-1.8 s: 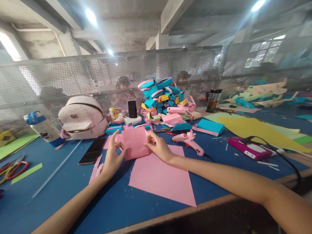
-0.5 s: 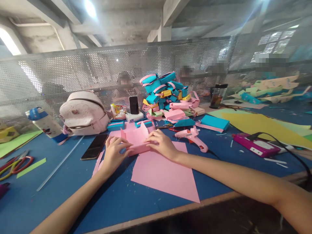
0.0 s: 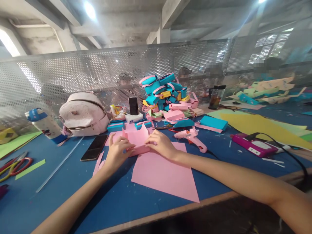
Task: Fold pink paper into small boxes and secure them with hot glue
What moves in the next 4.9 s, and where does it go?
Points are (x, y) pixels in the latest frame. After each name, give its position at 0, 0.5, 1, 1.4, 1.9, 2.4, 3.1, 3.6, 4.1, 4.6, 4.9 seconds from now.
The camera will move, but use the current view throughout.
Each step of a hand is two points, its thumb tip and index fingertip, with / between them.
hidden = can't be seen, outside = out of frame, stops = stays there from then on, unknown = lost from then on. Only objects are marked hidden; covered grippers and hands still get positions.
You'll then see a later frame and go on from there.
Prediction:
creased pink paper: (138, 140) (137, 140) (139, 142) (140, 143) (139, 141) (139, 139) (138, 142) (137, 140) (139, 138) (147, 158) (148, 163)
left hand: (133, 148)/(135, 148) (136, 147)/(137, 151) (137, 149)/(138, 153) (133, 151)/(135, 154) (140, 155)/(139, 157) (137, 154)/(134, 157) (132, 158)/(132, 154) (130, 154)/(133, 153) (138, 155)/(136, 158) (130, 158)/(134, 169) (131, 157)/(132, 165)
right hand: (145, 146)/(145, 145) (143, 147)/(143, 148) (146, 146)/(146, 148) (149, 146)/(149, 150) (143, 155)/(146, 155) (143, 152)/(146, 153) (152, 154)/(147, 150) (152, 147)/(149, 150) (145, 155)/(148, 157) (149, 146)/(145, 152) (148, 152)/(142, 159)

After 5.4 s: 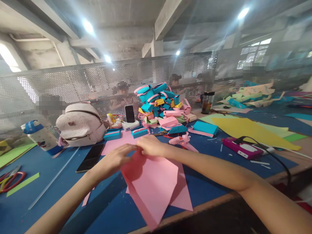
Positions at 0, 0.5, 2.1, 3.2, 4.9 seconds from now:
creased pink paper: (150, 184) (149, 188) (146, 190) (143, 184) (130, 147)
left hand: (129, 157)/(133, 162) (128, 161)/(133, 160) (129, 167)/(132, 172) (123, 159)/(129, 160) (122, 170)/(138, 156)
right hand: (142, 150)/(141, 151) (144, 160)/(142, 159) (150, 162)/(148, 164) (147, 160)/(143, 157) (145, 149)/(141, 142)

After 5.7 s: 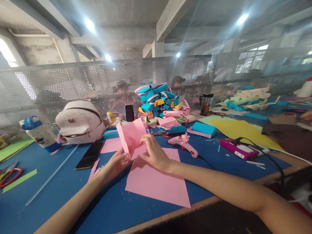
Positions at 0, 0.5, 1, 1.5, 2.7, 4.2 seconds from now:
left hand: (128, 153)/(132, 143) (133, 155)/(138, 152) (130, 150)/(137, 154) (130, 154)/(134, 145) (131, 154)/(134, 145) (129, 151)/(132, 154)
right hand: (139, 153)/(139, 143) (136, 158)/(135, 160) (133, 167)/(137, 164) (138, 158)/(135, 160) (137, 155)/(133, 160) (138, 157)/(136, 159)

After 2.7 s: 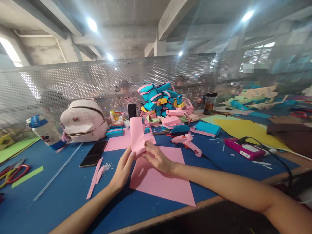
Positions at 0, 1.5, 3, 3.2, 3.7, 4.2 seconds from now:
creased pink paper: (137, 136) (131, 139) (141, 141) (141, 141) (141, 141) (146, 138)
left hand: (135, 152)/(138, 143) (133, 149)/(136, 152) (139, 157)/(139, 142) (139, 156)/(137, 140) (139, 156)/(139, 142) (142, 161)/(145, 145)

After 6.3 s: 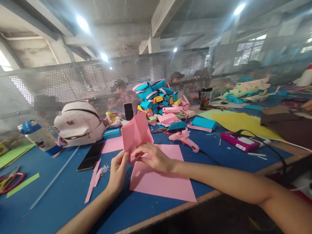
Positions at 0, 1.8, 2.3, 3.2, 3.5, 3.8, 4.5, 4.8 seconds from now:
right hand: (136, 159)/(134, 157) (138, 154)/(129, 143) (139, 153)/(131, 141) (139, 157)/(137, 142) (139, 157)/(140, 144) (138, 158)/(140, 145) (135, 156)/(136, 151) (135, 154)/(135, 150)

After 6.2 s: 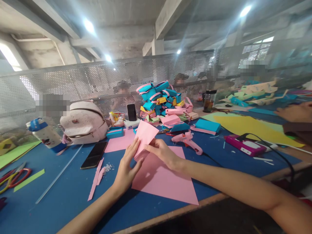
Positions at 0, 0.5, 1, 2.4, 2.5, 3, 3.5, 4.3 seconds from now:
creased pink paper: (145, 138) (146, 137) (144, 136) (131, 143) (132, 147) (134, 159) (135, 152) (134, 137)
left hand: (143, 158)/(141, 141) (138, 155)/(144, 144) (139, 153)/(126, 137) (130, 150)/(128, 143) (132, 154)/(132, 150) (132, 159)/(139, 160) (130, 164)/(132, 150) (127, 149)/(128, 145)
right hand: (143, 146)/(140, 145) (144, 142)/(142, 144) (144, 141)/(144, 145) (148, 146)/(145, 147) (150, 148)/(145, 148) (147, 150)/(147, 152) (150, 149)/(145, 150) (148, 140)/(152, 143)

